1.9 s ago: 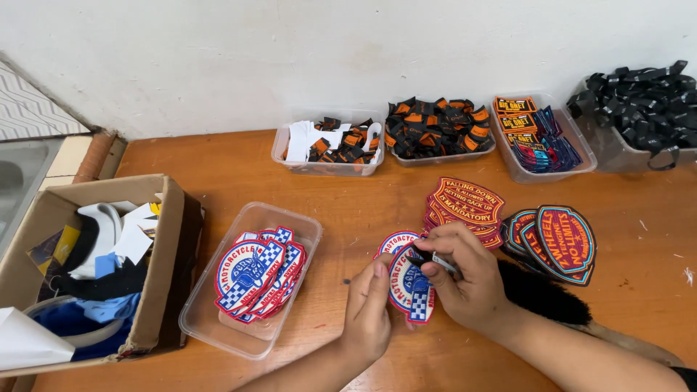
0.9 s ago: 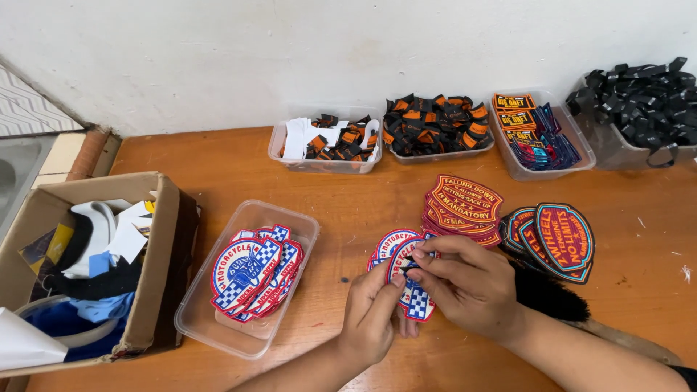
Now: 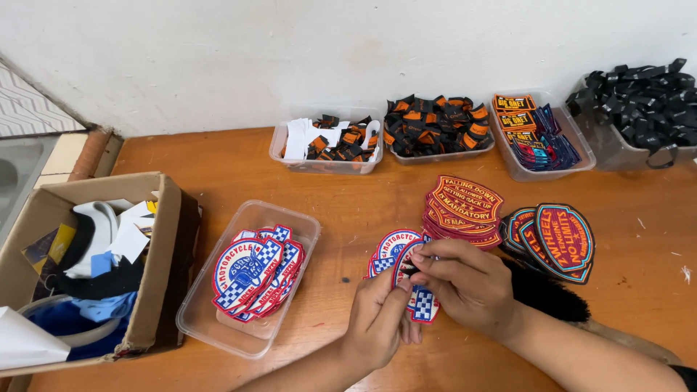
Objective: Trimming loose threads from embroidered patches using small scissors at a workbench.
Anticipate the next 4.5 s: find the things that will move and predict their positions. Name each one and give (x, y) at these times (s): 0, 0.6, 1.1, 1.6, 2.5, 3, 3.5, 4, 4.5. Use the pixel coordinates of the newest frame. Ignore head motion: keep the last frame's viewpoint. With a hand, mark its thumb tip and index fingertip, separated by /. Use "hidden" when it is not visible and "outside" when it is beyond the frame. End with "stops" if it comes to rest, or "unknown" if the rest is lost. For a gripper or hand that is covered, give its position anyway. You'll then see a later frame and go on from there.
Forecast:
left hand: (405, 280)/(419, 299) (403, 277)/(424, 292) (402, 276)/(420, 290) (402, 278)/(417, 296) (407, 275)/(406, 302) (399, 279)/(401, 302) (400, 278)/(410, 295) (398, 280)/(402, 307) (398, 281)/(401, 306)
right hand: (418, 275)/(417, 262) (418, 273)/(413, 258) (418, 273)/(411, 261) (417, 272)/(410, 258) (414, 272)/(420, 254) (412, 279)/(412, 263) (412, 279)/(413, 266) (413, 281)/(410, 270) (416, 281)/(409, 273)

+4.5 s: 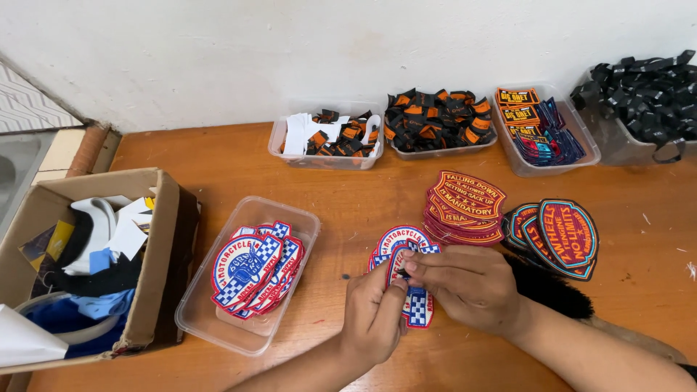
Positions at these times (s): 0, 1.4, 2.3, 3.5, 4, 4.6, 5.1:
small black thread snips: (417, 275) (416, 278) (436, 263) (485, 246) (429, 260) stops
red, white and blue checkered motorcycle patch: (408, 285) (407, 286) (408, 281) (413, 252) (416, 260) (412, 265) (414, 266)
left hand: (398, 278)/(401, 304) (399, 281)/(401, 308) (397, 274)/(405, 300) (409, 258)/(414, 248) (401, 266)/(419, 262) (399, 265)/(404, 292) (399, 266)/(398, 298)
right hand: (417, 278)/(409, 270) (414, 280)/(407, 270) (426, 272)/(418, 251) (468, 258)/(476, 206) (417, 266)/(417, 245) (422, 262)/(412, 241) (421, 261)/(412, 241)

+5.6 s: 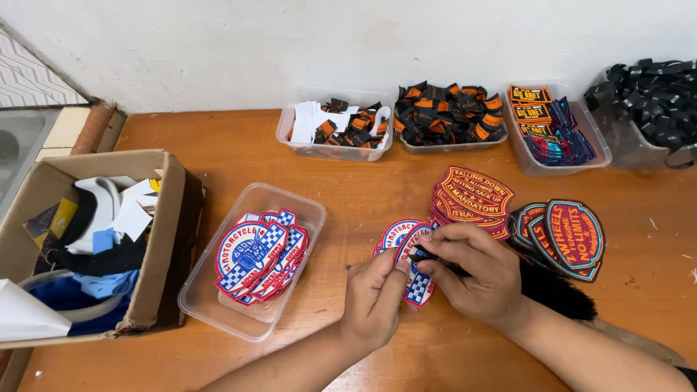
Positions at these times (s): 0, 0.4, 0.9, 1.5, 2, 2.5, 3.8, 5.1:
left hand: (403, 261)/(401, 292) (401, 259)/(397, 292) (404, 261)/(423, 264) (405, 261)/(420, 268) (404, 259)/(424, 261) (418, 265)/(426, 245) (412, 264)/(417, 284) (413, 265)/(420, 282)
right hand: (423, 263)/(426, 239) (425, 261)/(420, 247) (425, 259)/(420, 244) (423, 260)/(419, 247) (428, 257)/(423, 247) (426, 256)/(427, 234) (421, 260)/(421, 245) (428, 262)/(417, 256)

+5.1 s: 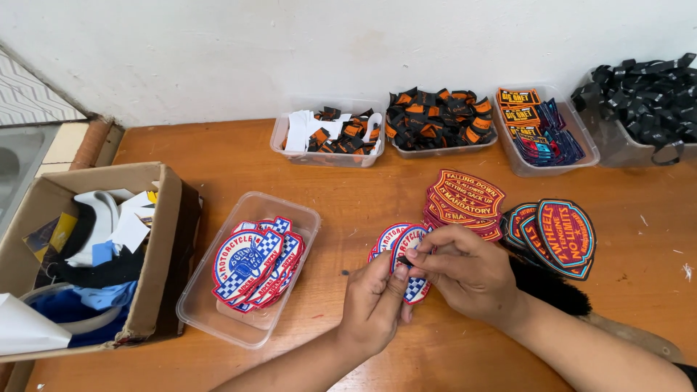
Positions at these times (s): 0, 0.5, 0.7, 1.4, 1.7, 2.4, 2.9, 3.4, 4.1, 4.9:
left hand: (406, 268)/(413, 285) (405, 266)/(415, 279) (406, 267)/(403, 289) (390, 257)/(398, 282) (394, 259)/(397, 287) (394, 259)/(390, 283) (395, 259)/(390, 285) (394, 259)/(390, 285) (396, 259)/(392, 287) (398, 264)/(389, 291)
right hand: (421, 265)/(410, 259) (417, 262)/(413, 252) (417, 262)/(411, 250) (420, 266)/(419, 252) (417, 259)/(420, 244) (416, 262)/(416, 254) stops

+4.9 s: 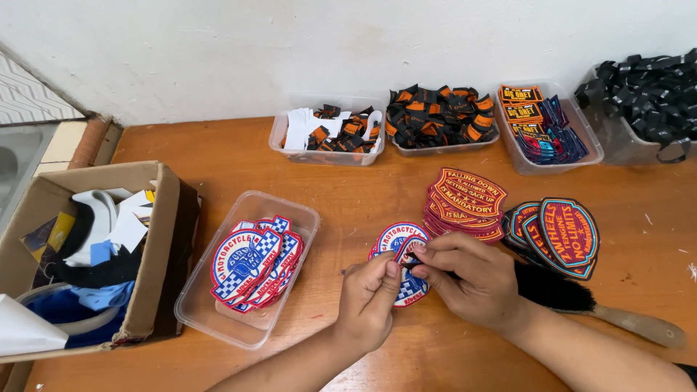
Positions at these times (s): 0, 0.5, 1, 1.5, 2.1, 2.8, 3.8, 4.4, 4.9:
small black thread snips: (425, 266) (421, 267) (418, 266) (417, 265) (418, 263) (418, 264) (428, 260) (422, 254) (421, 249)
red, white and blue checkered motorcycle patch: (409, 270) (409, 275) (406, 271) (406, 269) (406, 268) (405, 267) (401, 227) (389, 222) (380, 224)
left hand: (397, 265)/(388, 292) (394, 265)/(385, 294) (394, 261)/(384, 291) (393, 260)/(385, 290) (391, 256)/(382, 288) (391, 256)/(382, 288) (385, 242)/(405, 263) (392, 248)/(399, 241) (396, 249)/(396, 246)
right hand: (416, 269)/(418, 256) (419, 269)/(412, 259) (413, 269)/(410, 254) (413, 267)/(409, 256) (412, 265)/(406, 252) (412, 265)/(408, 255) (411, 265)/(416, 240) (412, 258)/(416, 243) (411, 252)/(416, 239)

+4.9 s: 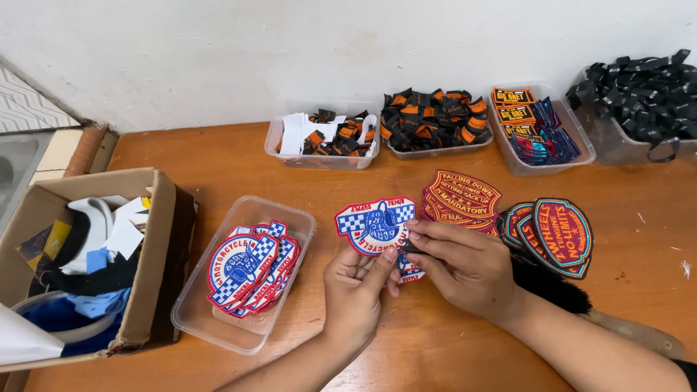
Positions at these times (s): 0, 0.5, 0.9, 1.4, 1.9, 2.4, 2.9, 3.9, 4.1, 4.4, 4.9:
small black thread snips: (418, 252) (418, 250) (418, 251) (418, 250) (451, 243) (445, 257) (427, 255) (429, 257) stops
red, white and blue checkered motorcycle patch: (378, 226) (379, 228) (380, 228) (380, 227) (384, 229) (387, 245) (378, 235) stops
left hand: (393, 252)/(394, 249) (392, 253)/(395, 249) (392, 251)/(395, 249) (391, 251)/(394, 248) (389, 251)/(390, 250) (402, 262)/(407, 281) (393, 252)/(404, 247) (394, 252)/(407, 254) (394, 251)/(406, 256) (395, 251)/(405, 263) (394, 254)/(410, 262)
right hand: (409, 254)/(413, 242) (409, 253)/(412, 246) (408, 254)/(412, 245) (409, 255)/(411, 247) (430, 246)/(439, 223) (412, 265)/(434, 228) (416, 254)/(412, 232) stops

